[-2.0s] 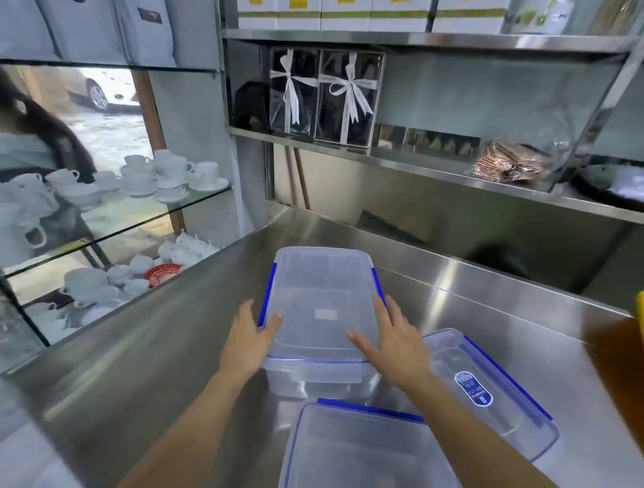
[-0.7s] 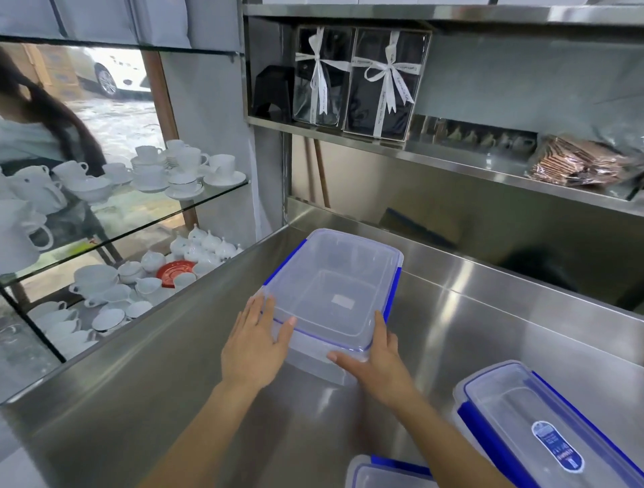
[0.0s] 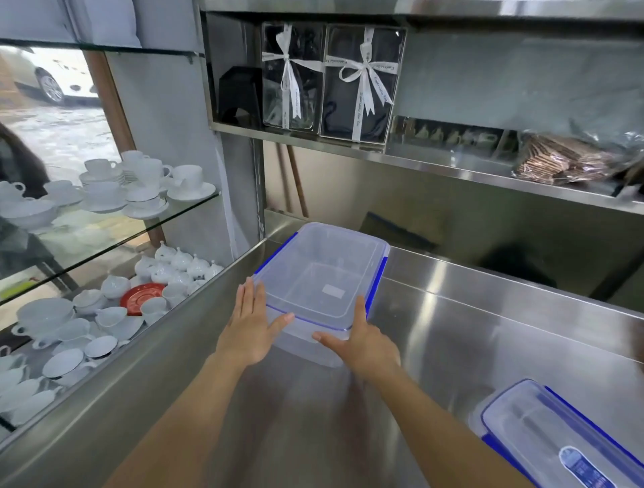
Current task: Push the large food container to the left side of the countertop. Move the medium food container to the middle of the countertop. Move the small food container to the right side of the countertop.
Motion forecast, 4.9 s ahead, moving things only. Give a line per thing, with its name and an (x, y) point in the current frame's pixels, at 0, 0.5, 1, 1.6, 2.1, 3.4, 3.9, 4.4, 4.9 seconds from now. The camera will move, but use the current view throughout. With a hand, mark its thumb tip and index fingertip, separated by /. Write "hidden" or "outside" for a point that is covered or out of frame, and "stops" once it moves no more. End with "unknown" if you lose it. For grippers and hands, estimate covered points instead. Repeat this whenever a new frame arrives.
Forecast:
large clear container with blue clips: (322, 282) (316, 282) (309, 280) stops
clear container with blue lid sticker: (569, 453) (569, 453) (553, 467) (529, 438) (521, 433) (453, 314) stops
smaller plain clear container with blue clips: outside outside outside outside outside outside outside outside (492, 463)
left hand: (291, 311)/(259, 278) (322, 311)/(296, 289) (519, 456)/(495, 471) outside/(508, 406) outside/(506, 402) (461, 348)/(435, 311) outside/(428, 477) outside outside
right hand: (315, 331)/(359, 291) (368, 338)/(385, 320) (559, 421)/(563, 407) (594, 448)/(597, 441) outside/(573, 407) (482, 353)/(493, 337) outside outside (566, 481)/outside

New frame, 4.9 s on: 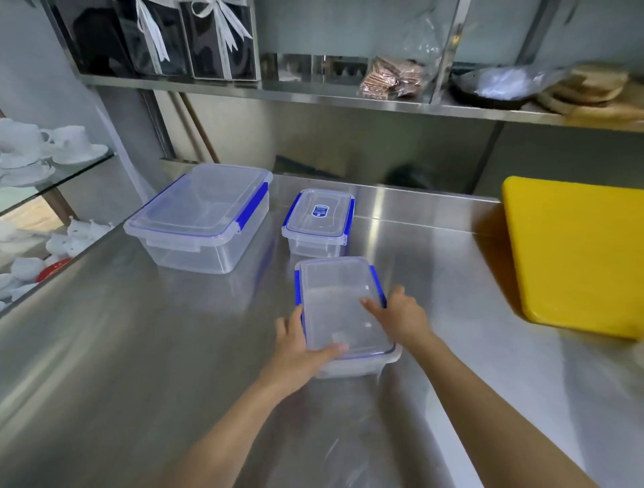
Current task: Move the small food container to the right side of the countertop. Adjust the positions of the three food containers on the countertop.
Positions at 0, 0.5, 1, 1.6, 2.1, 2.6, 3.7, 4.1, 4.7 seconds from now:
clear container with blue lid sticker: (319, 219) (319, 219) (319, 219) (319, 219) (319, 219) (319, 219) (350, 220) stops
smaller plain clear container with blue clips: (341, 310) (382, 282) (383, 246) (404, 232) (447, 239) (392, 227) (454, 239) stops
left hand: (347, 346)/(317, 305) (401, 322)/(363, 276) (385, 264)/(362, 241) (403, 248)/(386, 231) (449, 253)/(432, 236) (354, 210)/(343, 205) (337, 226)/(321, 215) (330, 213)/(309, 202) (184, 204)/(158, 201)
right hand: (362, 296)/(387, 305) (383, 318)/(403, 275) (393, 284)/(403, 240) (399, 256)/(423, 225) (445, 261)/(471, 229) (378, 237)/(399, 207) (357, 244)/(371, 225) (355, 234)/(371, 215) (221, 225)/(249, 203)

